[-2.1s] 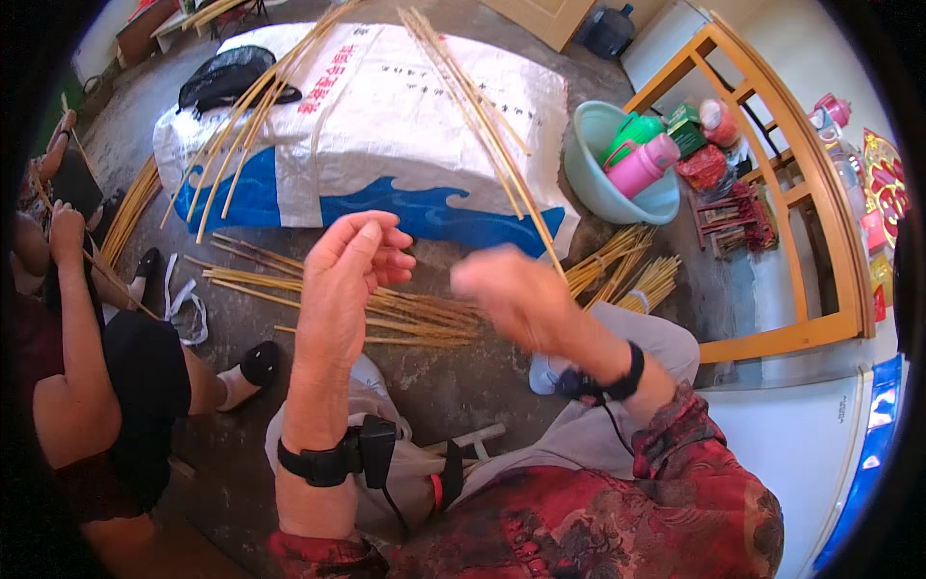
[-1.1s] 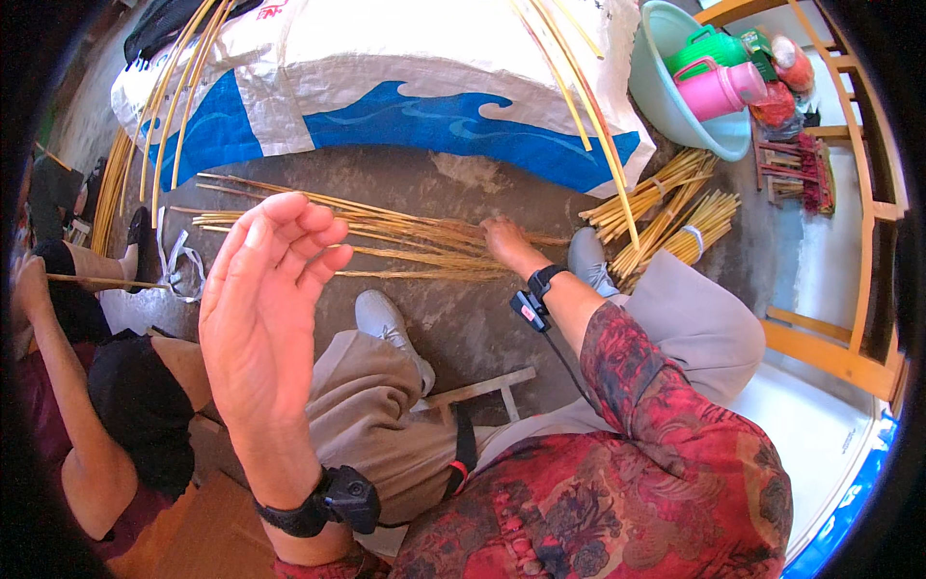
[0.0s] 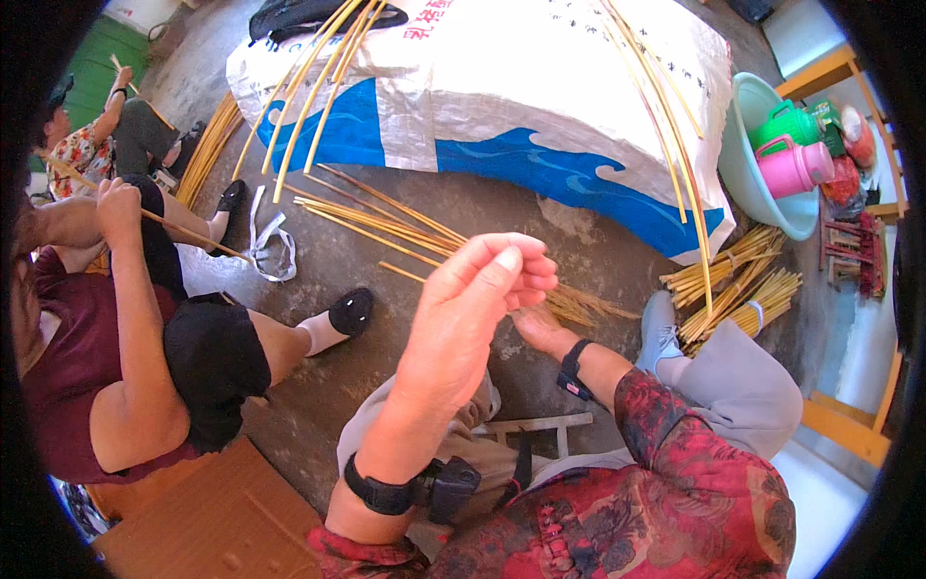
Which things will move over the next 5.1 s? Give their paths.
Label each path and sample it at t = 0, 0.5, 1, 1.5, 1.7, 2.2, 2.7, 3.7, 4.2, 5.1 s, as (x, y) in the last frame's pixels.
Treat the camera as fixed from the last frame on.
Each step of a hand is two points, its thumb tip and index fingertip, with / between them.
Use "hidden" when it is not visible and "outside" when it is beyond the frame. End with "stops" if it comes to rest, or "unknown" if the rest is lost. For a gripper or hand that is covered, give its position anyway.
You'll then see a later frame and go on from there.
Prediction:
dried sorghum stalk with tassel: (417, 278) (506, 336) (686, 391) (670, 240) (725, 287) (793, 366) (836, 306) (832, 261) (800, 238) (817, 294)
left hand: (506, 251)/(535, 246) (538, 246)/(561, 246) (505, 197)/(507, 178) (594, 208)/(611, 208) (638, 249)/(640, 250) (682, 381)/(675, 369) (631, 372)/(643, 356) (634, 294)/(657, 255) (466, 271)/(487, 254) (704, 293)/(709, 293)
right hand: (514, 319)/(515, 319) (517, 335)/(515, 333) (645, 322)/(641, 314) (626, 318)/(614, 304) (727, 231)/(687, 220) (794, 171)/(764, 176) (812, 171)/(794, 159) (820, 182)/(808, 164) (819, 173)/(809, 171) (730, 247)/(702, 240)

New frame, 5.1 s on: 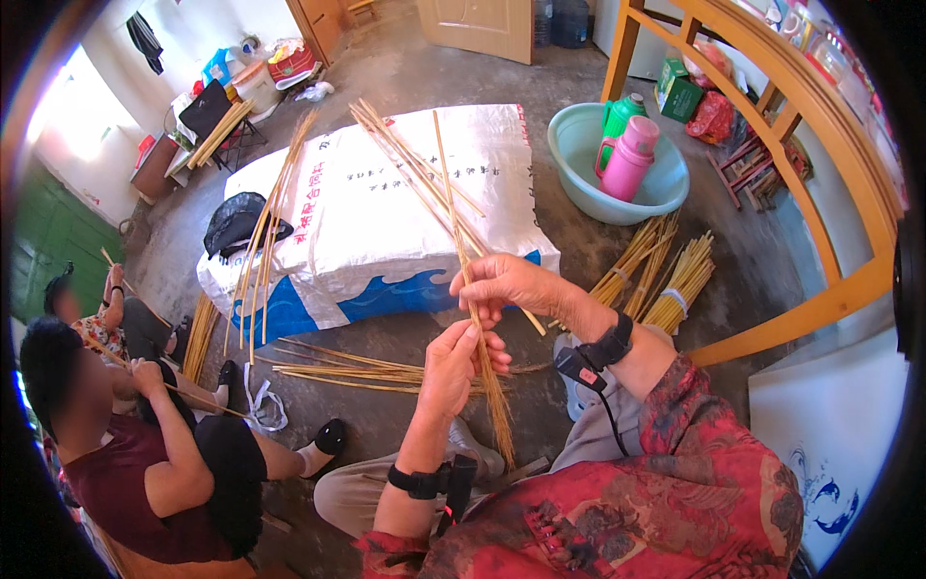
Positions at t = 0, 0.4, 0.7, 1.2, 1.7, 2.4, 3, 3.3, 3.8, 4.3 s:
dried sorghum stalk with tassel: (469, 287) (483, 244) (483, 253) (503, 251) (474, 292) (447, 288) (449, 282) (451, 280) (450, 292) (449, 302)
left hand: (477, 327)/(492, 325) (473, 345)/(484, 341) (470, 357)/(475, 345) (418, 384)/(426, 378) (468, 344)/(472, 335) (455, 340)/(461, 339) (462, 341)/(465, 338) (470, 340)/(467, 335) (463, 342)/(464, 340) (453, 342)/(458, 342)
right hand: (464, 291)/(456, 297) (473, 242)/(476, 254) (478, 234)/(475, 248) (515, 192)/(507, 205) (461, 249)/(468, 264) (459, 319)/(442, 311) (464, 319)/(449, 319) (464, 315)/(450, 311) stops

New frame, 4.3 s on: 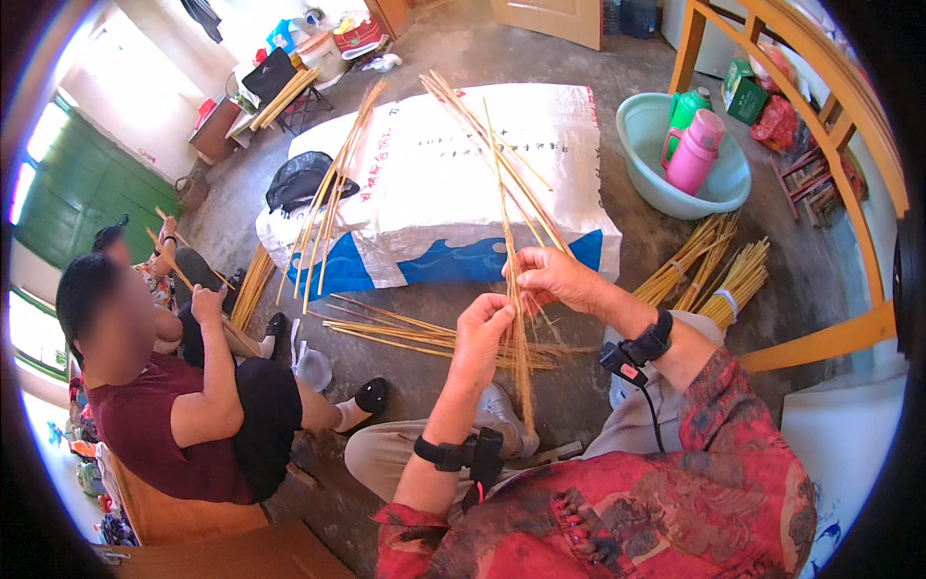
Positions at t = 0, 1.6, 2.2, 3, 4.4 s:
dried sorghum stalk with tassel: (512, 266) (505, 270) (507, 282) (511, 298) (526, 281)
left hand: (512, 306)/(516, 307) (514, 313)/(518, 312) (505, 311)/(511, 305) (511, 315)/(515, 315) (529, 317)/(532, 316)
right hand: (520, 281)/(508, 276) (513, 279)/(507, 282) (514, 287)/(507, 290) (521, 307)/(509, 302) (533, 283)/(514, 276)

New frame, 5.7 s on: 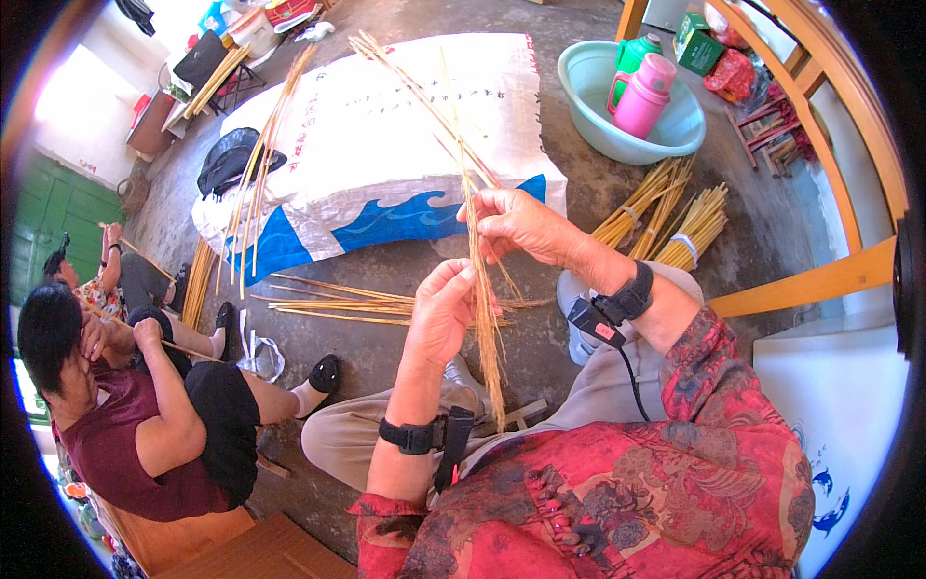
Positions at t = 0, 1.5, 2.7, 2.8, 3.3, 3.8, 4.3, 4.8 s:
dried sorghum stalk with tassel: (473, 232) (459, 218) (460, 221) (462, 217) (517, 193) (507, 193) (488, 206) (457, 210)
left hand: (470, 272)/(477, 271) (472, 271)/(482, 273) (464, 270)/(469, 264) (477, 277)/(483, 272) (499, 295)/(484, 301) (473, 301)/(460, 305) (437, 305)/(421, 314) (366, 305)/(364, 306)
right hand: (479, 231)/(462, 223) (474, 248)/(461, 243) (469, 246)/(454, 237) (468, 247)/(454, 236) (513, 146)/(487, 167) (502, 156)/(484, 176) (540, 142)/(523, 118) (547, 155)/(540, 149)

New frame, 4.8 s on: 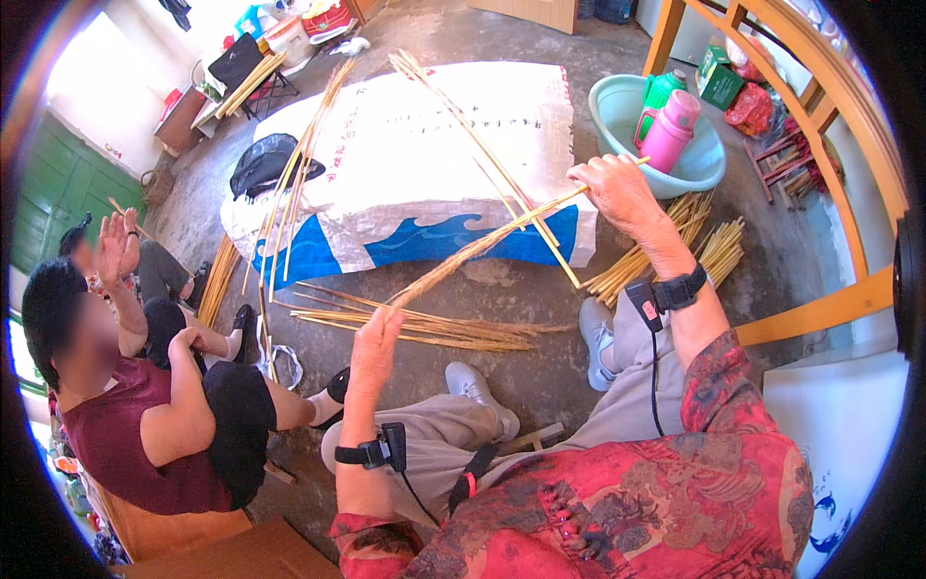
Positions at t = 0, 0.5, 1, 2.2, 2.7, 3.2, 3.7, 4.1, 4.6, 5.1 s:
dried sorghum stalk with tassel: (499, 233) (436, 168) (432, 236) (454, 215) (454, 242) (464, 244) (505, 282) (516, 287) (517, 291) (510, 294)
left hand: (403, 318)/(399, 319) (388, 294)/(391, 284) (390, 214)/(406, 197) (427, 180)/(435, 169) (386, 182)/(397, 167) (434, 187)/(455, 173) (519, 225)/(533, 231) (517, 225)/(538, 226) (520, 228)/(537, 231) (511, 228)/(529, 229)
right hand: (585, 186)/(579, 180) (561, 213)/(552, 204) (501, 307)/(493, 334) (509, 266)/(498, 285) (530, 299)/(520, 319) (513, 302)/(506, 292) (532, 211)/(527, 201) (547, 206)/(540, 214) (542, 216)/(537, 217) (535, 221)/(531, 220)

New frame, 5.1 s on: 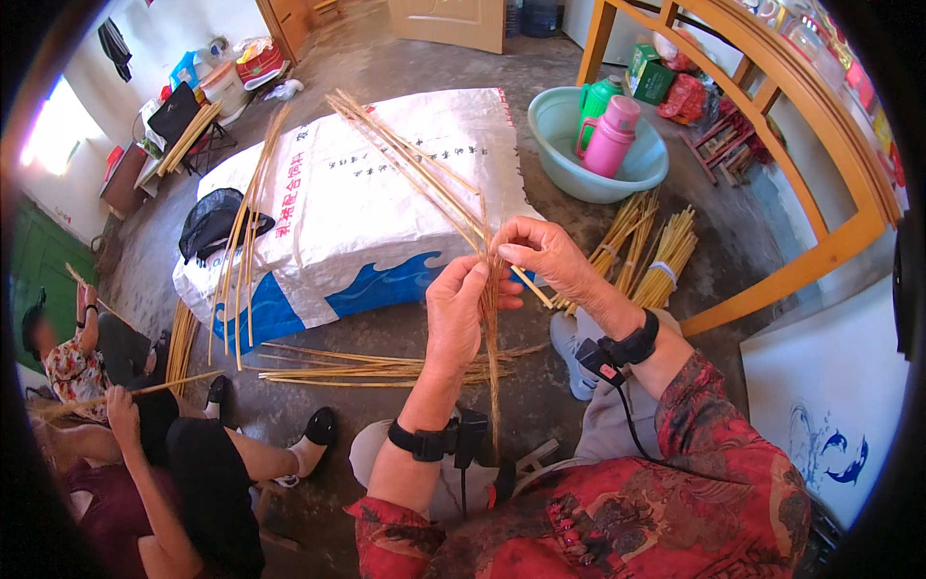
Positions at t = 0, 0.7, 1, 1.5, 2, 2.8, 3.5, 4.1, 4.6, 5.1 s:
dried sorghum stalk with tassel: (491, 330) (485, 323) (482, 323) (436, 314) (420, 319) (426, 297) (415, 306) (417, 319) (417, 290) (420, 279)
left hand: (481, 263)/(498, 261) (480, 265)/(492, 264) (478, 265)/(487, 261) (322, 255)/(337, 244) (239, 317)/(263, 292) (346, 267)/(376, 250) (349, 266)/(372, 262) (275, 284)/(292, 274) (315, 281)/(333, 266) (414, 283)/(418, 266)
right hand: (504, 253)/(499, 252) (501, 259)/(492, 256) (499, 248)/(487, 244) (482, 347)/(469, 331) (494, 330)/(488, 332) (489, 327)/(482, 353) (488, 335)/(481, 324) (489, 335)/(483, 346) (492, 321)/(484, 334) (493, 310)/(485, 328)

